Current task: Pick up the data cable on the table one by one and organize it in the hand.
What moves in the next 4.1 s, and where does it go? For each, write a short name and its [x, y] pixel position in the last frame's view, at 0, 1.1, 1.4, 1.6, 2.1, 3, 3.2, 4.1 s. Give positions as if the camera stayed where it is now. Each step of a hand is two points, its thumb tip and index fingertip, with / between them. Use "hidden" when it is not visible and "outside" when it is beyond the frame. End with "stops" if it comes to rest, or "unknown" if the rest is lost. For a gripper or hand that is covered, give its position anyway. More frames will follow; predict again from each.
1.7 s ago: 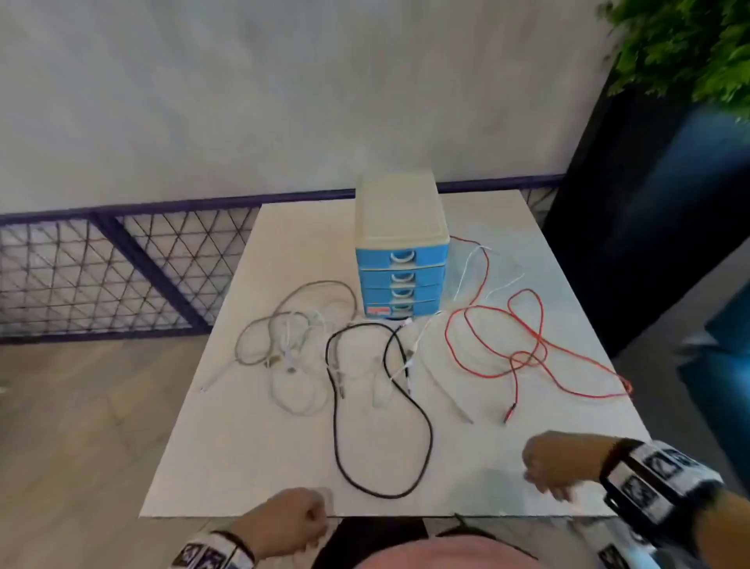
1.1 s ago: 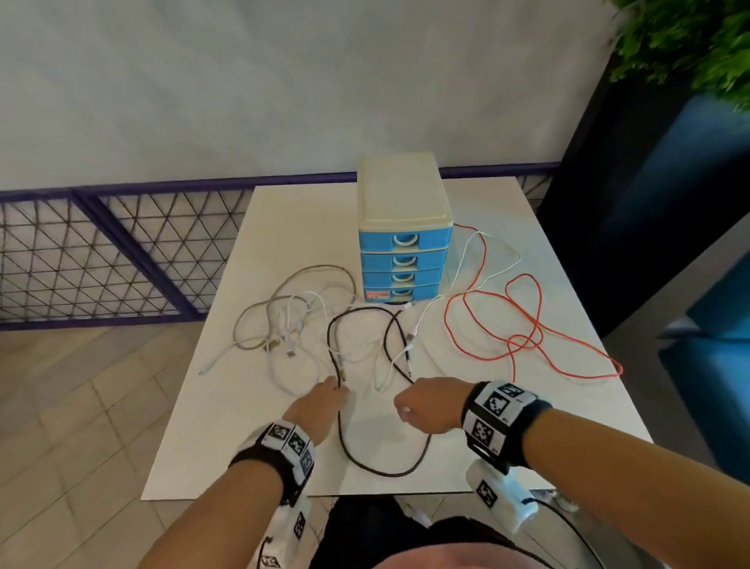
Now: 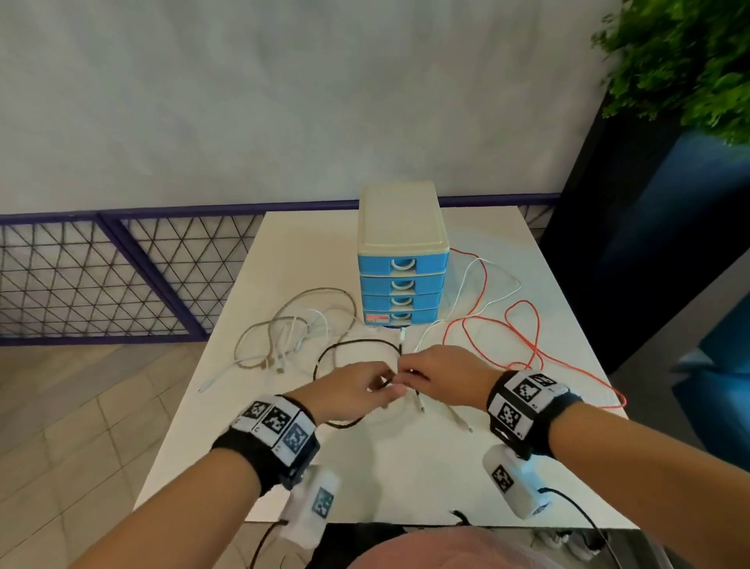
black data cable: [352, 343] [407, 314] [426, 342] [413, 334] [408, 327] [383, 329] [326, 260] [352, 317]
white data cable: [475, 287] [475, 287] [475, 287] [475, 287] [482, 282] [410, 357] [337, 266] [385, 310]
left hand: [404, 387]/[397, 385] [365, 323]/[372, 337] [412, 306]/[418, 312] [383, 292]/[384, 305] [373, 294]/[386, 308] [373, 222]/[391, 229] [280, 139]/[307, 149] [375, 239]/[381, 241]
right hand: [396, 378]/[408, 379] [446, 311]/[439, 315] [414, 291]/[426, 287] [435, 314]/[434, 323] [426, 337]/[421, 339] [371, 269]/[361, 264] [350, 317]/[356, 321] [365, 205]/[346, 217]

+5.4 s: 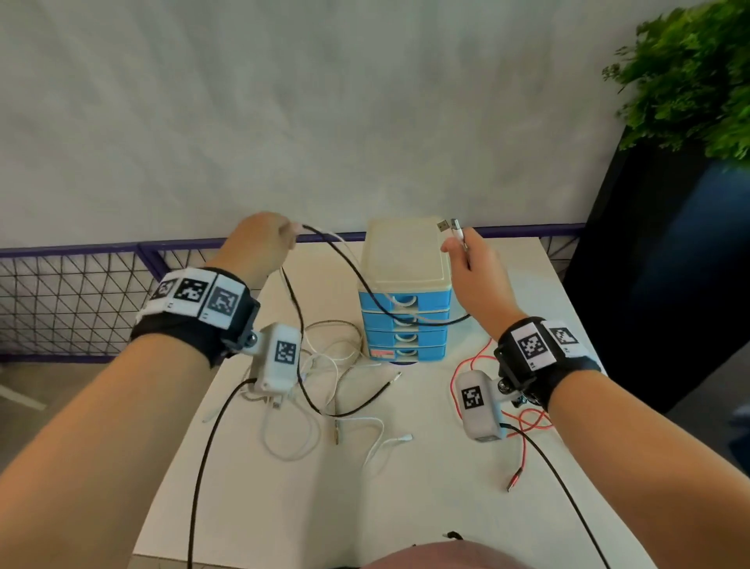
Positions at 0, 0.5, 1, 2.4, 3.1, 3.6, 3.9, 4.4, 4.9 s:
black data cable: [357, 276] [350, 271] [391, 382] [371, 350] [410, 347] [420, 376] [386, 400] [395, 383] [373, 383]
red data cable: [516, 413] [516, 413] [516, 413] [401, 382] [433, 405] [433, 393] [423, 385] [420, 391] [383, 370]
white data cable: [363, 282] [357, 288] [415, 312] [388, 339] [394, 337] [396, 334] [392, 329] [411, 318] [389, 324]
white data cable: [373, 440] [373, 440] [373, 440] [373, 440] [373, 440] [373, 440] [336, 395] [363, 344] [373, 306]
left hand: [296, 221]/[290, 249] [293, 237]/[297, 230] [381, 292]/[398, 301] [381, 253]/[399, 264] [389, 348]/[381, 352] [398, 407]/[395, 398] [387, 455]/[400, 448] [379, 352]/[400, 334] [385, 279]/[385, 277]
right hand: [452, 238]/[445, 250] [419, 252]/[414, 266] [377, 304]/[369, 311] [393, 268]/[377, 282] [414, 264]/[410, 287] [423, 280]/[420, 296] [406, 294]/[408, 307] [450, 270]/[443, 278] [397, 256]/[376, 258]

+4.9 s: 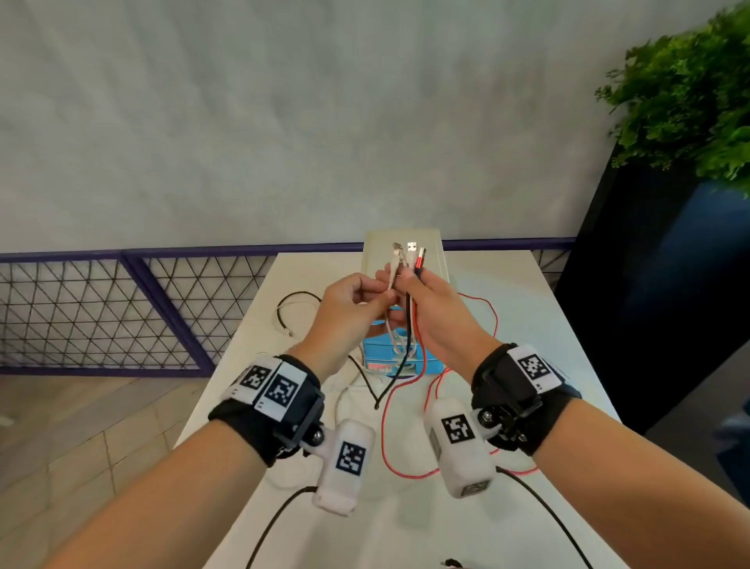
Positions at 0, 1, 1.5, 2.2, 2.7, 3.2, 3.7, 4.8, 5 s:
black data cable: [379, 401] [405, 381] [405, 394] [410, 407] [404, 429] [378, 420] [387, 431] [407, 422] [412, 418]
red data cable: [404, 393] [446, 401] [436, 383] [439, 387] [429, 389] [421, 401] [427, 399] [435, 402] [440, 397]
white data cable: [398, 340] [406, 341] [391, 344] [398, 345] [399, 347] [391, 358] [390, 356] [395, 327] [397, 328]
white data cable: [387, 323] [355, 356] [370, 249] [382, 254] [374, 262] [364, 289] [361, 276] [394, 290] [414, 287]
grey braided data cable: [290, 368] [290, 368] [290, 368] [337, 385] [348, 357] [351, 365] [329, 384] [351, 392] [355, 394]
left hand: [391, 293]/[391, 291] [326, 379]/[318, 393] [309, 213]/[312, 211] [354, 453]/[351, 446] [375, 335]/[376, 335] [366, 258]/[363, 256] [327, 463]/[319, 453] [324, 368]/[306, 405] [292, 392]/[273, 421]
right hand: [403, 270]/[382, 271] [515, 212]/[498, 222] [465, 229]/[450, 244] [445, 261]/[429, 272] [422, 282]/[413, 300] [390, 273]/[384, 292] [408, 283]/[405, 301] [450, 259]/[452, 280] [463, 254]/[463, 276]

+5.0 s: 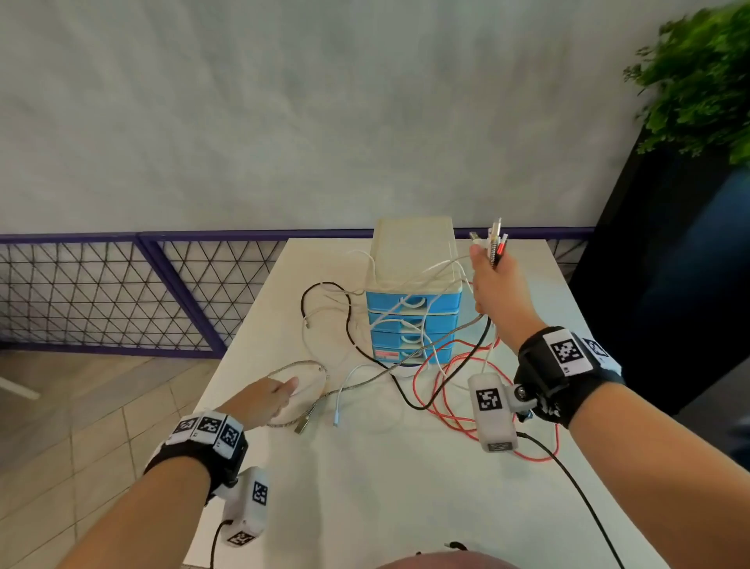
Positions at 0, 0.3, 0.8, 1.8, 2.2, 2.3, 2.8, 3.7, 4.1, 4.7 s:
black data cable: [417, 407] [414, 404] [383, 404] [401, 398] [399, 385] [389, 385] [417, 339] [372, 295] [407, 329] [383, 370]
red data cable: [445, 387] [442, 392] [425, 380] [430, 370] [432, 377] [431, 380] [432, 398] [396, 373] [430, 363] [434, 365]
white data cable: [404, 317] [410, 333] [401, 334] [401, 358] [412, 347] [411, 344] [417, 339] [372, 295] [389, 324] [385, 336]
white data cable: [422, 276] [420, 268] hidden hidden hidden hidden [417, 339] [372, 295] hidden hidden
grey braided data cable: [357, 382] [351, 389] [386, 393] [377, 393] [381, 397] [374, 398] [413, 342] [357, 288] [364, 321] [353, 358]
left hand: [299, 377]/[280, 405] [293, 334]/[285, 342] [416, 271]/[397, 232] [387, 246]/[407, 240] [420, 280]/[444, 329] [425, 288]/[430, 326] [417, 368]/[401, 381] [263, 279]/[264, 281] [308, 342]/[313, 269] [340, 364]/[338, 343]
right hand: [474, 243]/[473, 265] [462, 241]/[458, 253] [401, 272]/[380, 275] [384, 277]/[386, 293] [413, 248]/[404, 263] [416, 245]/[405, 269] [479, 228]/[467, 252] [472, 238]/[466, 267] [450, 254]/[451, 281] [450, 248]/[447, 274]

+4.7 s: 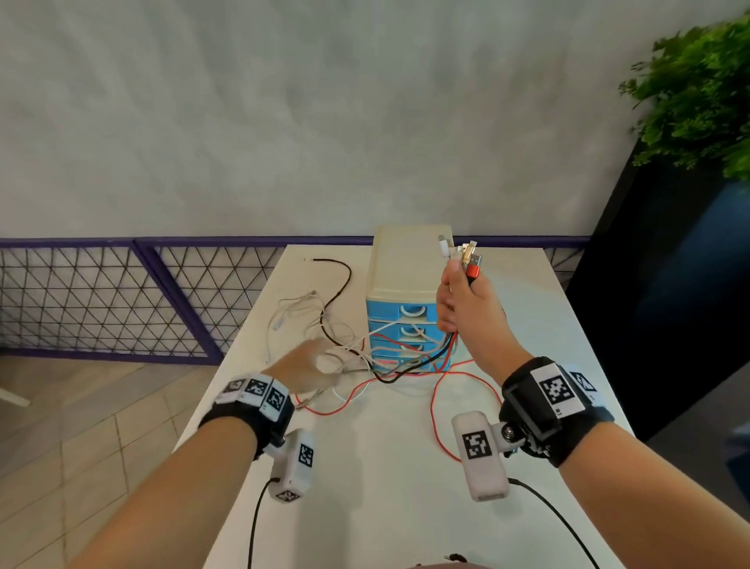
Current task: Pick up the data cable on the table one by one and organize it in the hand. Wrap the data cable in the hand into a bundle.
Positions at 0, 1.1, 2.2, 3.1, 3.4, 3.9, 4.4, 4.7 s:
black data cable: [384, 380] [387, 422] [427, 370] [394, 443] [401, 451] [403, 446] [401, 457] [406, 427]
red data cable: [436, 375] [437, 379] [433, 381] [440, 394] [441, 397] [439, 396] [435, 389] [446, 386]
white data cable: [387, 346] [393, 355] [424, 374] [400, 365] [406, 362] [404, 348] [389, 359] [456, 327]
white data cable: hidden hidden [424, 374] hidden hidden hidden hidden [456, 327]
grey braided data cable: [357, 370] [363, 385] [416, 379] [389, 383] [401, 409] [392, 413] [389, 424] [453, 335]
left hand: [340, 373]/[338, 351] [393, 305]/[402, 309] [405, 412]/[398, 421] [365, 448]/[357, 428] [417, 403]/[405, 332] [326, 363]/[326, 363] [355, 322]/[368, 299] [479, 341]/[479, 353]
right hand: [452, 259]/[449, 284] [427, 267]/[424, 287] [486, 234]/[467, 257] [468, 225]/[459, 242] [452, 245]/[445, 263] [497, 236]/[483, 249] [457, 250]/[447, 265] [463, 242]/[453, 257]

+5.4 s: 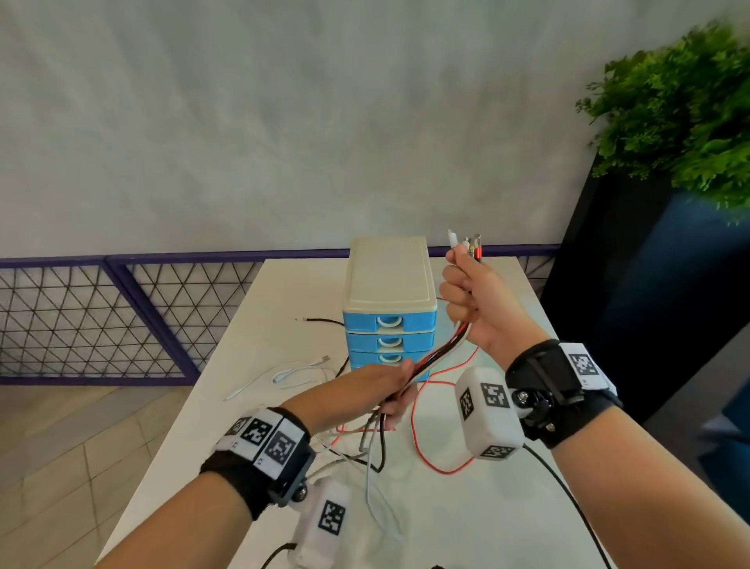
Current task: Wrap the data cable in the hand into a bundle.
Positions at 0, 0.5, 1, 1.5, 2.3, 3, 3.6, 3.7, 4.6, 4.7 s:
black data cable: [422, 364] [429, 399] [430, 418] [396, 366] [382, 357] [415, 367] [425, 342] [422, 343] [433, 357] [422, 374]
red data cable: [428, 381] [443, 403] [438, 428] [450, 414] [440, 414] [420, 390] [427, 351] [425, 348] [406, 456] [409, 456]
white data cable: [431, 355] [443, 388] [432, 415] [396, 366] [380, 357] [413, 356] [425, 339] [425, 343] [436, 351] [434, 359]
white data cable: [431, 355] [443, 388] [432, 415] [396, 366] [380, 357] [413, 356] [425, 339] [425, 343] [436, 351] [434, 359]
grey braided data cable: [428, 359] [441, 394] [432, 417] [396, 366] [378, 359] [413, 361] [425, 342] [425, 346] [436, 355] [432, 363]
left hand: [417, 357]/[408, 403] [397, 381]/[387, 389] [413, 387]/[399, 387] [396, 334]/[385, 376] [376, 345]/[374, 378] [399, 365]/[399, 353] [437, 357]/[425, 396] [440, 366]/[425, 409] [423, 357]/[422, 397] [414, 370]/[410, 411]
right hand: [456, 246]/[450, 259] [398, 318]/[389, 333] [394, 329]/[373, 347] [410, 335]/[394, 350] [395, 346]/[394, 366] [418, 301]/[393, 337] [421, 282]/[421, 309] [426, 273]/[421, 300] [453, 255]/[444, 282] [473, 254]/[462, 279]

